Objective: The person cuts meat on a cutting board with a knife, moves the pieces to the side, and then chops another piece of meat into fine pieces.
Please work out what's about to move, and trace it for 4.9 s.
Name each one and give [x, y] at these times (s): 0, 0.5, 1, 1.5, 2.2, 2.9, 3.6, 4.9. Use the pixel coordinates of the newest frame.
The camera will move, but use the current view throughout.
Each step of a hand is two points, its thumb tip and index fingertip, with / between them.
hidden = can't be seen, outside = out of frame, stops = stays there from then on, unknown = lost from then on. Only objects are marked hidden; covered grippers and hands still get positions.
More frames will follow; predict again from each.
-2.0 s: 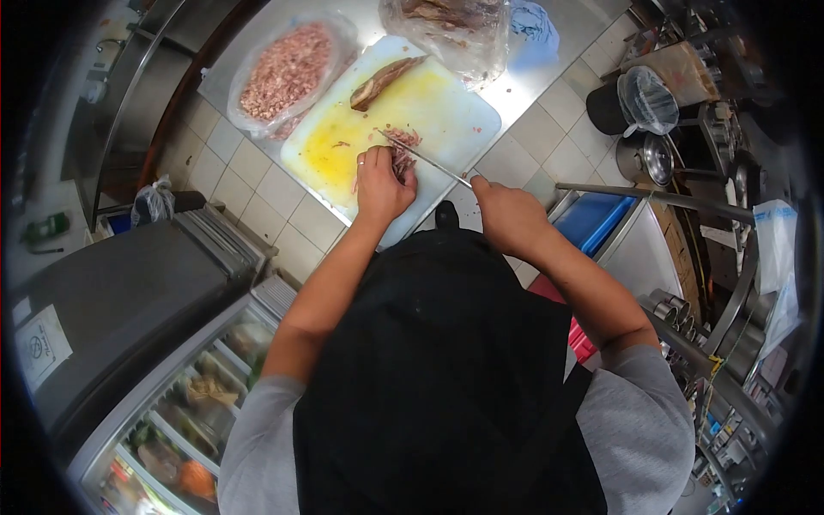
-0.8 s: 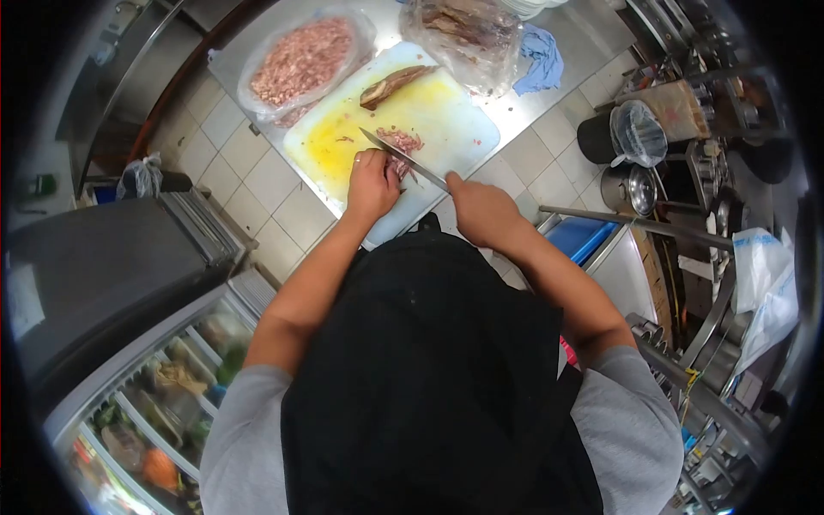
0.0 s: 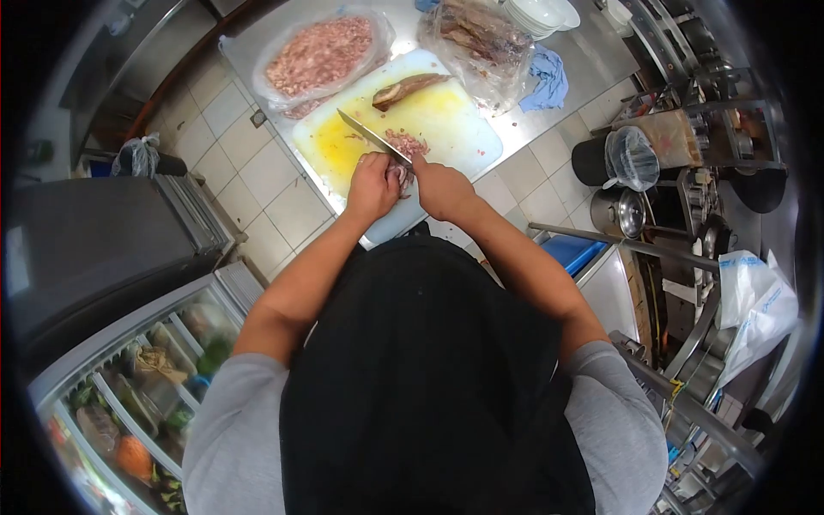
steel cleaver: [377, 140] [380, 144] [386, 153] [381, 154] [379, 157] [384, 170] [367, 155] [393, 198]
left hand: [395, 173]/[391, 167] [393, 177]/[390, 167] [396, 187]/[393, 167] [385, 182]/[386, 171] [377, 185]/[377, 173] [375, 186]/[376, 174] [385, 202]/[378, 181] [371, 199]/[368, 188]
right hand: [427, 182]/[421, 166] [428, 183]/[423, 168] [436, 197]/[431, 182] [434, 198]/[428, 184] [431, 198]/[426, 186] [438, 215]/[432, 201] [419, 198]/[413, 183] [442, 235]/[437, 221]

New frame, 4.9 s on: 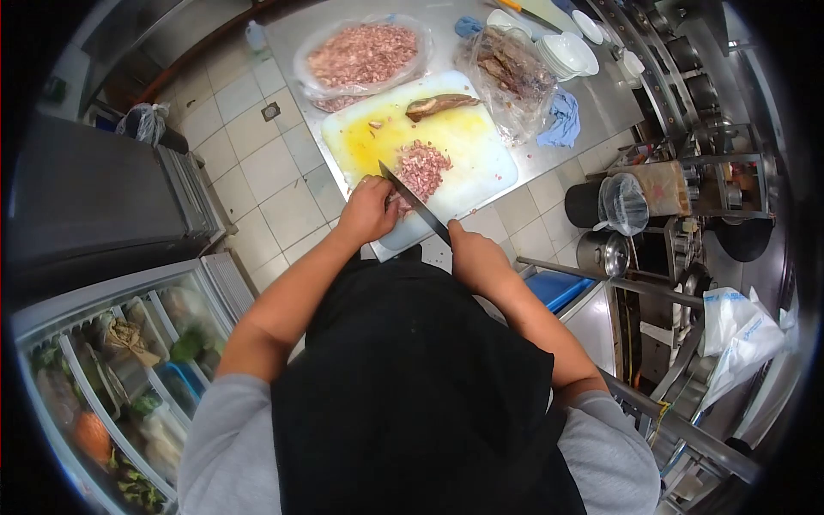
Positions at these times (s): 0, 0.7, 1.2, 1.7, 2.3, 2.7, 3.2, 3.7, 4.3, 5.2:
steel cleaver: [417, 205] [388, 183] [397, 195] [395, 199] [415, 220] [409, 220] [417, 228] [418, 232] [415, 230] [452, 177]
left hand: [393, 203]/[391, 192] [387, 211]/[390, 201] [385, 214]/[387, 206] [385, 220]/[387, 210] [383, 233]/[382, 221] [385, 230]/[384, 222] [378, 229]/[376, 224] [374, 232]/[372, 229] [380, 239]/[379, 233] [413, 176]/[402, 115]
right hand: [460, 247]/[456, 233] [433, 233]/[430, 215] [443, 241]/[439, 225] [447, 238]/[442, 225] [469, 254]/[463, 242] [468, 254]/[458, 238] [474, 258]/[464, 244] [476, 262]/[465, 249] [465, 255]/[456, 241] [463, 225]/[466, 208]

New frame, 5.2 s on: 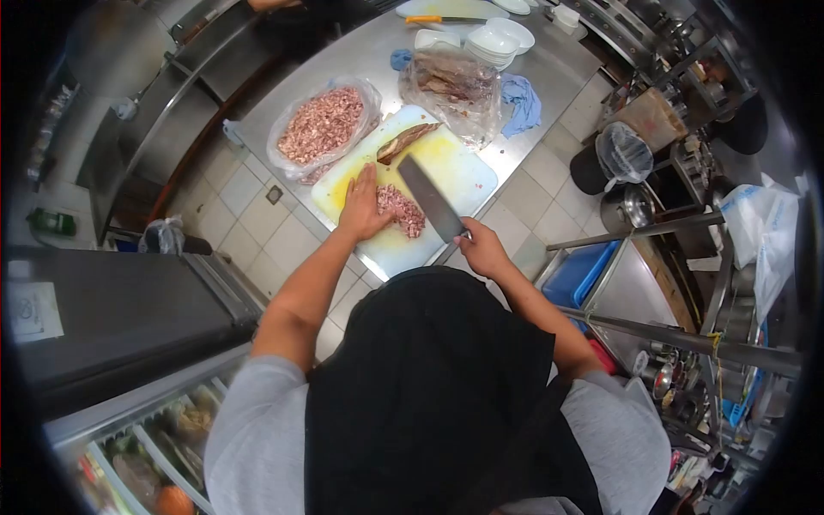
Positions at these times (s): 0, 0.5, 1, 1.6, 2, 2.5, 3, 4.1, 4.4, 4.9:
steel cleaver: [433, 201] [433, 216] [376, 181] [437, 183] [437, 211] [406, 244] [459, 228] [464, 233] [461, 221] [454, 213]
bunch of chopped pink meat: [399, 211] [408, 217] [359, 172] [307, 120] hidden hidden hidden hidden hidden hidden
long brown-crusted piece of meat: [404, 140] [404, 140] [404, 140] [404, 140] [404, 140] [404, 140] [404, 140] [422, 135] [397, 134] [406, 211]
left hand: [401, 213]/[371, 164] [427, 232]/[409, 189] [375, 172]/[357, 152] [326, 119]/[316, 106] [374, 126]/[367, 114] [333, 187]/[322, 170] [328, 190]/[317, 175] [415, 139]/[431, 149] [383, 133]/[421, 137] [388, 215]/[397, 202]
right hand: [459, 239]/[456, 223] [441, 257]/[443, 248] [387, 225]/[385, 210] [446, 230]/[447, 217] [454, 258]/[462, 249] [437, 281]/[440, 271] [473, 266]/[478, 261] [481, 271]/[485, 264] [482, 255]/[482, 247] [469, 260]/[475, 244]

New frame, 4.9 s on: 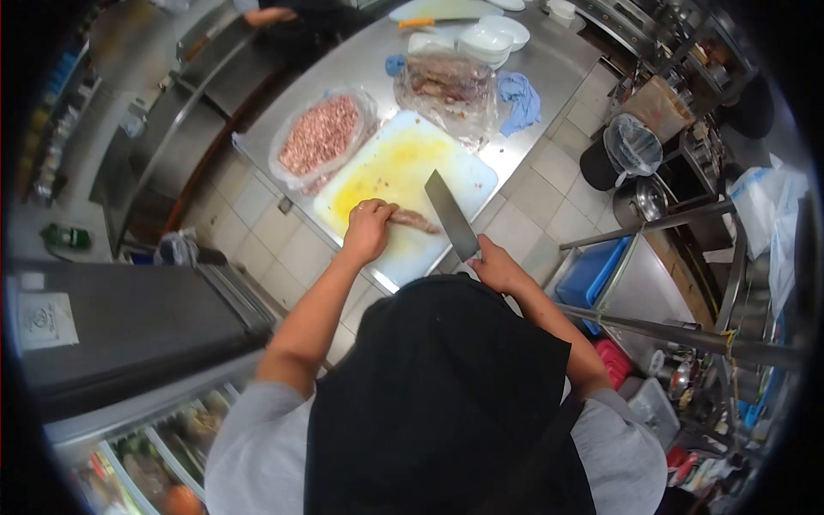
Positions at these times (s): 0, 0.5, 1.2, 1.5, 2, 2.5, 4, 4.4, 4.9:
steel cleaver: [452, 216] [452, 221] [450, 225] [433, 225] [424, 228] [412, 220] [422, 212] [423, 230] [419, 227]
left hand: [386, 221]/[395, 208] [398, 229]/[399, 222] [401, 236]/[409, 227] [401, 239]/[408, 225] [402, 240]/[404, 229] [401, 236]/[404, 223] stops
right hand: [469, 263]/[475, 246] [469, 268]/[478, 251] [479, 267]/[482, 258] [481, 269]/[476, 256] [479, 269]/[470, 254] [468, 256]/[461, 245] [467, 245]/[468, 236] [472, 257]/[470, 249] [470, 254]/[463, 242]

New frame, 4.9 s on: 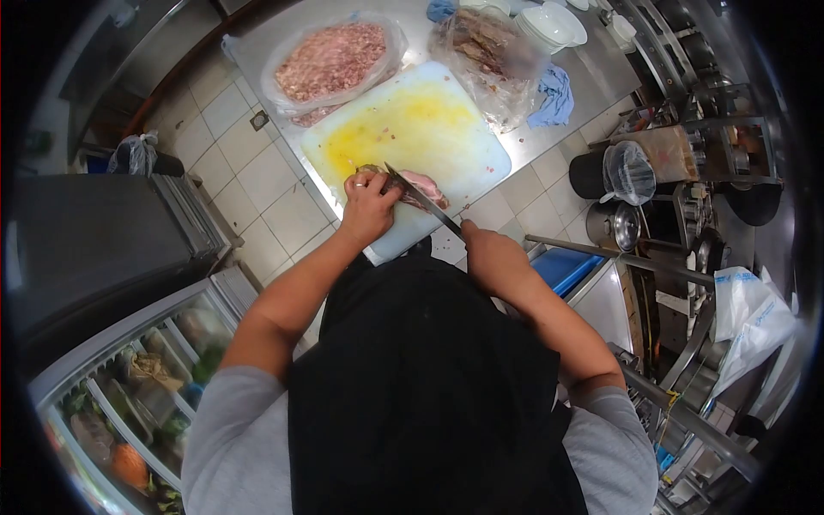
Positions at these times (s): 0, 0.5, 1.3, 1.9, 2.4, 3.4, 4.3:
steel cleaver: [425, 201] [413, 192] [419, 198] [415, 198] [386, 168] [390, 173] [396, 184]
long brown-crusted piece of meat: [390, 185] [390, 185] [385, 186] [382, 183] [381, 182] [379, 183] [370, 177]
left hand: [388, 201]/[401, 190] [385, 202]/[399, 192] [378, 194]/[391, 181] [376, 194]/[388, 182] [378, 191]/[387, 180] [372, 191]/[381, 174] [366, 186]/[369, 172]
right hand: [472, 247]/[467, 231] [461, 241]/[456, 223] [468, 246]/[462, 227] [464, 246]/[456, 226] [435, 214]/[429, 193] [438, 224]/[433, 210] [440, 236]/[436, 210]

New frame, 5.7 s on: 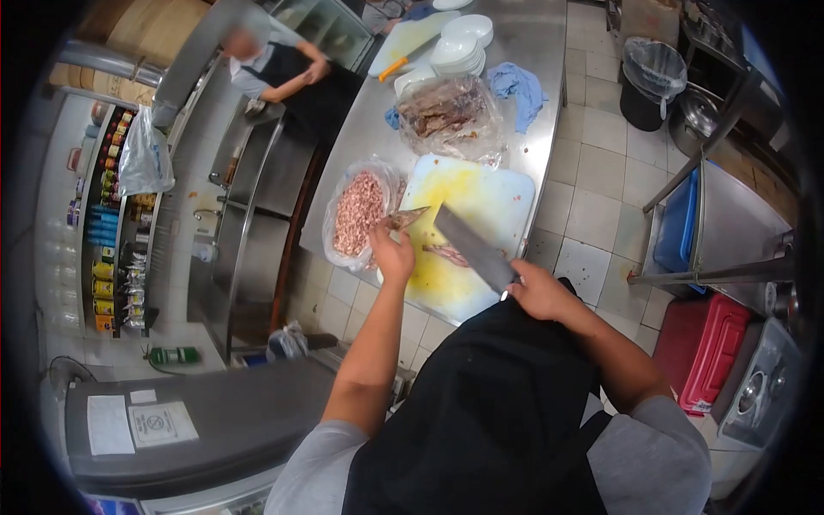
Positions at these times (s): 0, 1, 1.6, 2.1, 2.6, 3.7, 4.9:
steel cleaver: [475, 248] [550, 240] [525, 240] [521, 241] [525, 240] [504, 236] [456, 245]
bunch of pink meat slices: [449, 254] [479, 253] [462, 256] [471, 255] [478, 257] [444, 266] [451, 263]
left hand: [403, 232]/[387, 219] [490, 257]/[469, 231] [435, 268]/[433, 258] [483, 259]/[463, 241] [516, 257]/[492, 240] [476, 261]/[451, 239] [457, 265]/[450, 254]
right hand: [508, 292]/[508, 278] [583, 274]/[584, 258] [565, 268]/[564, 252] [564, 267]/[564, 253] [566, 269]/[564, 257] [543, 267]/[547, 257] [513, 264]/[506, 254]

